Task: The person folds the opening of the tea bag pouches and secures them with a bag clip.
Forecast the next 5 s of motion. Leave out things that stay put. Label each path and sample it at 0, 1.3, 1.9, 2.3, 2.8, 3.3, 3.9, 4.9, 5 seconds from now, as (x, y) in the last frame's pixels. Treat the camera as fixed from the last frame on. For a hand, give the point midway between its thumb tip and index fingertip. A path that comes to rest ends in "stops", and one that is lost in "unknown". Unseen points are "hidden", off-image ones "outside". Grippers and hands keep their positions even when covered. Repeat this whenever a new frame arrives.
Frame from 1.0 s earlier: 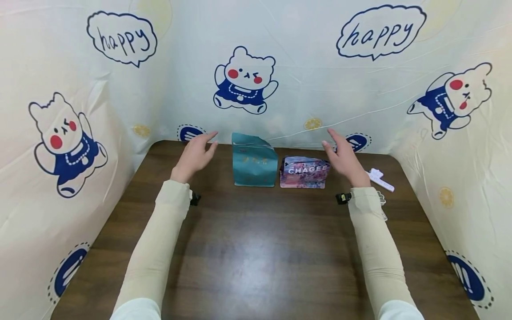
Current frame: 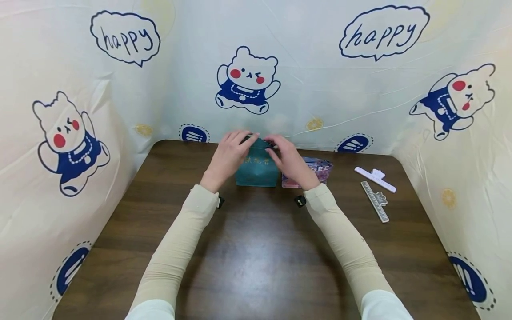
teal tea pouch: (257, 164) (258, 165) (258, 171) (264, 181) (264, 185) stops
left hand: (248, 143) (245, 144) (246, 147) (253, 158) (253, 165) (258, 165) (273, 172) stops
right hand: (257, 145) (258, 147) (260, 150) (265, 160) (266, 167) (269, 170) (276, 174) stops

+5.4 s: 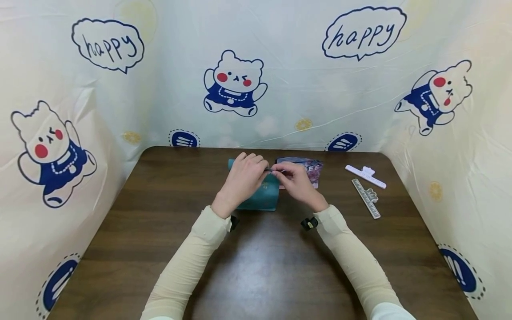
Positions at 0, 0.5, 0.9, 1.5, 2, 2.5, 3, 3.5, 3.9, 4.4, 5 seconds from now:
left hand: (262, 171) (261, 171) (261, 171) (259, 170) (257, 169) (248, 170) stops

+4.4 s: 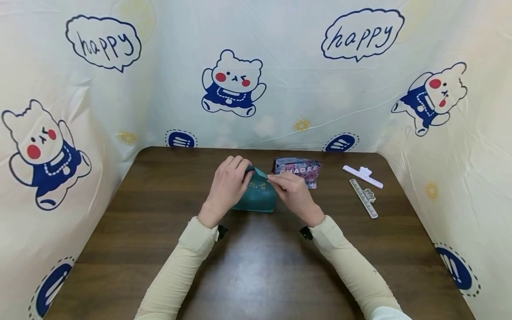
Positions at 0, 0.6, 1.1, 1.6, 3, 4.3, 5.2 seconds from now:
left hand: (245, 170) (244, 170) (243, 170) (244, 172) (255, 173) stops

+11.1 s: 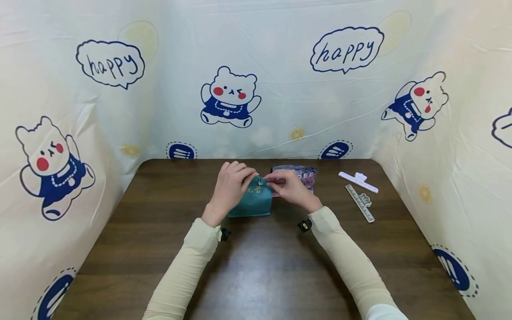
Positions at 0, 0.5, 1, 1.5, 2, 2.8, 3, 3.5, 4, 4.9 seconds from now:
clear gray bag clip: (361, 203) (361, 203) (361, 203) (361, 203) (361, 203) (359, 204) (361, 204) (360, 203) (359, 203) (347, 198)
right hand: (258, 184) (259, 185) (261, 185) (274, 187) (301, 186) (351, 186) (354, 199) (356, 204) (357, 200) (342, 198)

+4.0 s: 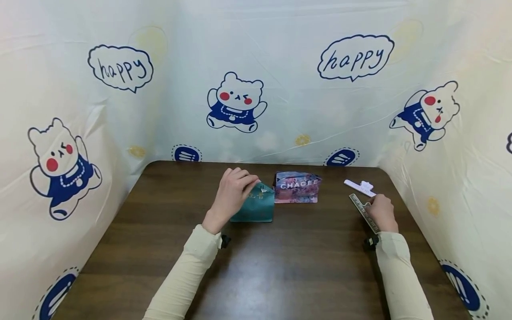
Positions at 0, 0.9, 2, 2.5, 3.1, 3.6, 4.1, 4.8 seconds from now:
clear gray bag clip: (365, 212) (351, 207) (307, 209) (292, 207) (284, 197) (279, 193) stops
right hand: (362, 209) (347, 206) (304, 208) (290, 205) (283, 195) (278, 192) stops

